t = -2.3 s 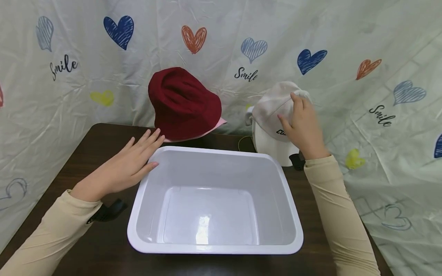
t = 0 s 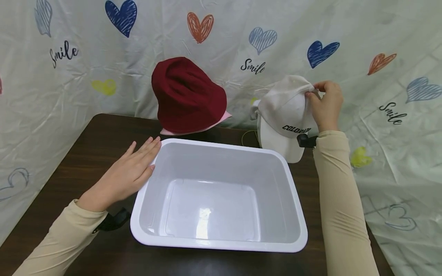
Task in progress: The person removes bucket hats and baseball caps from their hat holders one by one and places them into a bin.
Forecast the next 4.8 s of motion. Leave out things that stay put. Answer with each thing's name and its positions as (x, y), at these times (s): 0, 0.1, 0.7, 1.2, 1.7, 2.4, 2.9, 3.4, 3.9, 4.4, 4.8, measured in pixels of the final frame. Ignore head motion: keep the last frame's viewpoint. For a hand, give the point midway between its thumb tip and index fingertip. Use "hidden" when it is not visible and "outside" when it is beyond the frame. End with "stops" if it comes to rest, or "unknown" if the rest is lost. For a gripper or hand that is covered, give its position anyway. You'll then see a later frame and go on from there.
cream Colorado baseball cap: (285, 116) (286, 116) (286, 116) (288, 111) (293, 108) (298, 101) (290, 105) (266, 127) hidden hidden (214, 184)
right hand: (319, 88) (319, 88) (317, 88) (324, 83) (331, 78) (339, 68) (335, 67) (317, 82) (297, 99) (271, 115) (252, 133)

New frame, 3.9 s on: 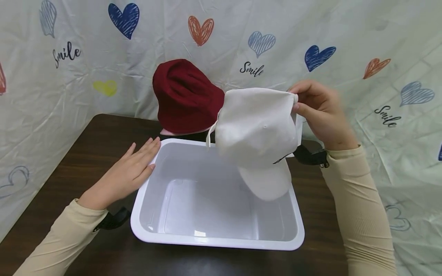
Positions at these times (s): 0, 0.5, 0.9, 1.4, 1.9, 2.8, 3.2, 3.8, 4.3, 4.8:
cream Colorado baseball cap: (258, 137) (242, 154) (219, 172) (225, 194) (224, 207) (208, 209) stops
right hand: (295, 100) (269, 115) (251, 133) (239, 161) (231, 180) (193, 189) (190, 191) (187, 192) (188, 191) (187, 186)

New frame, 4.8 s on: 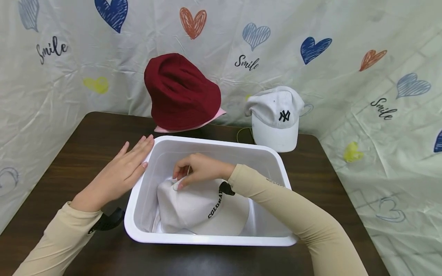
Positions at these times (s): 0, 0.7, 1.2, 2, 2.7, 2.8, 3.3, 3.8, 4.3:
right hand: (182, 185) (189, 165) (204, 144) (246, 117) (273, 108) (276, 107) (287, 104) (295, 104) (296, 101)

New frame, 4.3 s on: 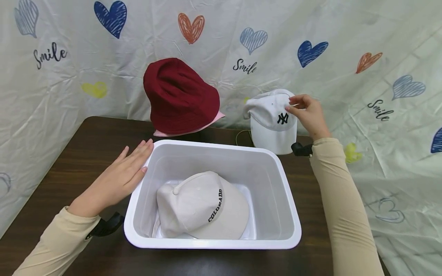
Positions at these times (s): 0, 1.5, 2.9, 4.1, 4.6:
right hand: (294, 103) (293, 105) (294, 104) (301, 96) (301, 96)

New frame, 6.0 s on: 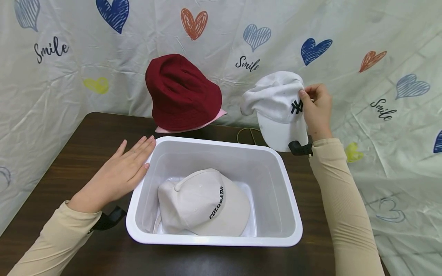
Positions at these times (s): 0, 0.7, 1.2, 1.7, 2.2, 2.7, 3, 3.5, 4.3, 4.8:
white NY baseball cap: (279, 109) (275, 112) (263, 119) (252, 126) (238, 132) (215, 161) (209, 177) (206, 187) (203, 199) (201, 199)
right hand: (309, 90) (307, 90) (294, 98) (284, 105) (278, 108) (248, 135) (237, 152) (239, 172) (228, 182) (219, 184)

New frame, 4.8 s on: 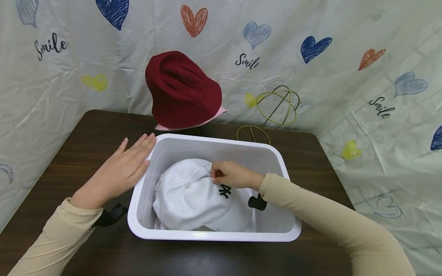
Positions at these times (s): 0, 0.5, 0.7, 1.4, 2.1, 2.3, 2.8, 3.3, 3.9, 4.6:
right hand: (219, 181) (206, 175) (199, 181) (188, 194) (187, 194) (186, 188) (185, 172) (197, 139) (207, 110) (207, 101)

